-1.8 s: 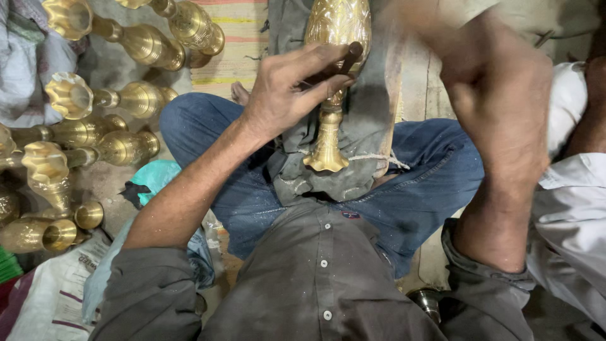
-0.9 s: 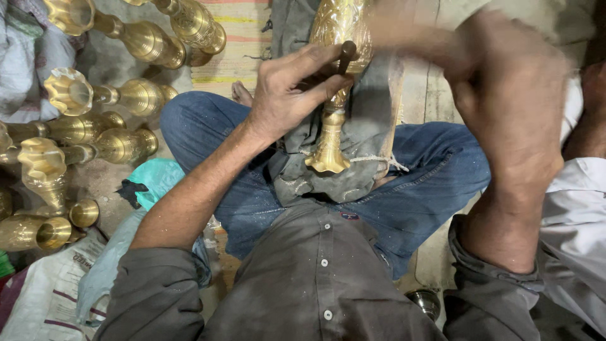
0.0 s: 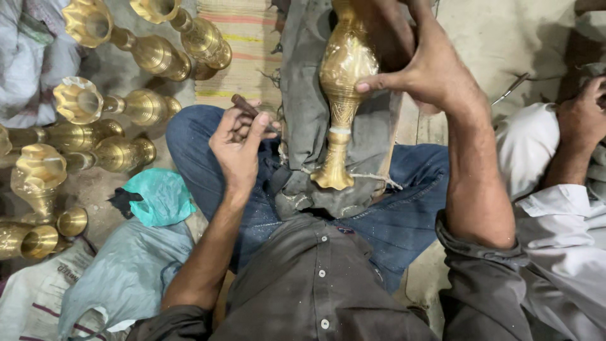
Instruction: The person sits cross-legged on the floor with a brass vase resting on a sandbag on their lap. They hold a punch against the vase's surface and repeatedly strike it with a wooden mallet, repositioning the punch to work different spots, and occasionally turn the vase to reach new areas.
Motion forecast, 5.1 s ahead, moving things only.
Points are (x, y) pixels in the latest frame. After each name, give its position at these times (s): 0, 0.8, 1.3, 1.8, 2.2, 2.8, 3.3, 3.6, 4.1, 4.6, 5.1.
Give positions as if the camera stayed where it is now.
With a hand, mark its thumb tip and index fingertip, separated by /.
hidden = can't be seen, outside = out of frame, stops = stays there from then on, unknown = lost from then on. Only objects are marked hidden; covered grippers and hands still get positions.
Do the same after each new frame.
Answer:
metal punch: (252, 111) (288, 98) (326, 89) (357, 83) (348, 90) (350, 94) (347, 93) (350, 87) (344, 94) (343, 93) (347, 85)
wooden mallet: (396, 38) (399, 42) (389, 43) (410, 65) (425, 82) (422, 83) (422, 81) (435, 71) (420, 81) (427, 81) (434, 67)
left hand: (265, 115)/(257, 99) (305, 109)/(299, 86) (341, 104)/(338, 74) (350, 106)/(354, 79) (348, 106)/(350, 82) (347, 108)/(350, 79) (345, 107)/(348, 78) (345, 107)/(349, 78) (340, 106)/(342, 79) stops
right hand: (356, 92)/outside (349, 90)/outside (353, 62)/outside (422, 93)/(433, 57) (436, 92)/(448, 79) (450, 99)/(456, 90) (442, 91)/(456, 82) (455, 102)/(462, 83) (450, 101)/(458, 82) (448, 94)/(457, 79) (451, 102)/(461, 82)

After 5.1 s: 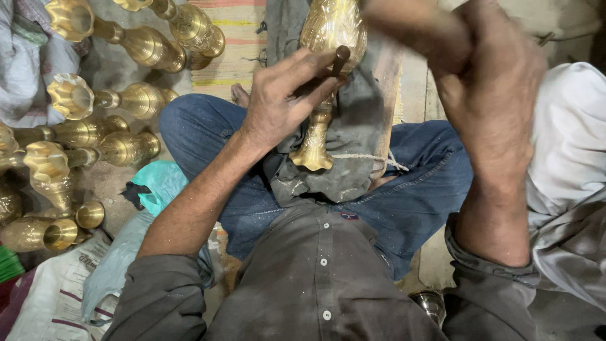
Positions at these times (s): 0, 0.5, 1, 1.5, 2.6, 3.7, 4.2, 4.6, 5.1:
engraved brass vase: (329, 49) (329, 49) (329, 49) (329, 49) (329, 49) (329, 49) (330, 55) (331, 60) (332, 64)
metal punch: (339, 62) (337, 62) (333, 72) (333, 63) (332, 64) (332, 67) (320, 144) (310, 87) (347, 54)
wooden mallet: (434, 33) (426, 36) (425, 51) (427, 30) (431, 25) (412, 40) (411, 37) (410, 35) (409, 32)
left hand: (334, 86)/(334, 54) (333, 85)/(333, 58) (333, 87)/(332, 57) (333, 88)/(332, 58) (334, 87)/(330, 61) (332, 90)/(332, 63) (341, 145)/(336, 126) (322, 95)/(320, 74) (351, 81)/(349, 46)
right hand: (455, 71)/(464, 47) (450, 66)/(456, 37) (449, 62)/(458, 48) (450, 65)/(458, 49) (448, 65)/(456, 41) (445, 63)/(450, 44) unknown

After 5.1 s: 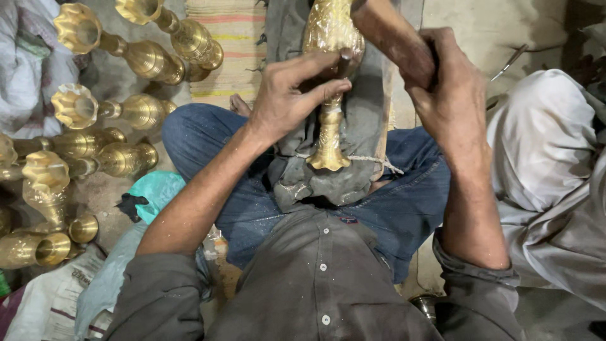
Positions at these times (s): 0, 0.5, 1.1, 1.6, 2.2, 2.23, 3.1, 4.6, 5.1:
metal punch: (343, 63) (351, 69) (352, 68) (351, 69) (350, 71) (352, 68) (350, 68) (344, 76) (344, 71)
wooden mallet: (400, 43) (428, 51) (431, 55) (447, 48) (427, 55) (433, 49) (434, 52) stops
left hand: (347, 89)/(345, 56) (348, 93)/(351, 62) (345, 94)/(348, 68) (344, 93)/(346, 63) (345, 93)/(347, 65) (346, 93)/(348, 66) (345, 95)/(346, 64) (344, 93)/(347, 64) (346, 89)/(348, 59)
right hand: (406, 75)/(422, 39) (435, 73)/(450, 48) (436, 65)/(460, 52) (455, 77)/(463, 64) (446, 70)/(463, 52) (448, 68)/(465, 51) (454, 72)/(462, 56) (464, 72)/(466, 59) (469, 64)/(466, 42)

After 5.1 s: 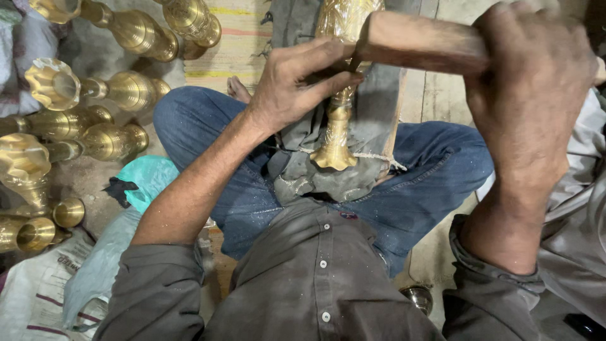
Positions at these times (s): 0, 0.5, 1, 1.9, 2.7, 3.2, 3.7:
metal punch: (356, 61) (358, 55) (357, 57) (358, 54) (260, 86) (325, 70) (321, 70)
wooden mallet: (454, 49) (457, 39) (484, 30) (477, 30) (411, 11) (392, 0) (396, 13)
left hand: (356, 81)/(361, 48) (354, 82)/(359, 48) (355, 83)/(361, 49) (354, 81)/(356, 52) (276, 95)/(270, 76) (345, 79)/(337, 52) (358, 65)/(355, 32)
right hand: (491, 62)/(492, 39) (480, 61)/(493, 27) (485, 69)/(492, 41) (476, 62)/(487, 55) (356, 58)/outside (338, 17)/outside (329, 15)/outside

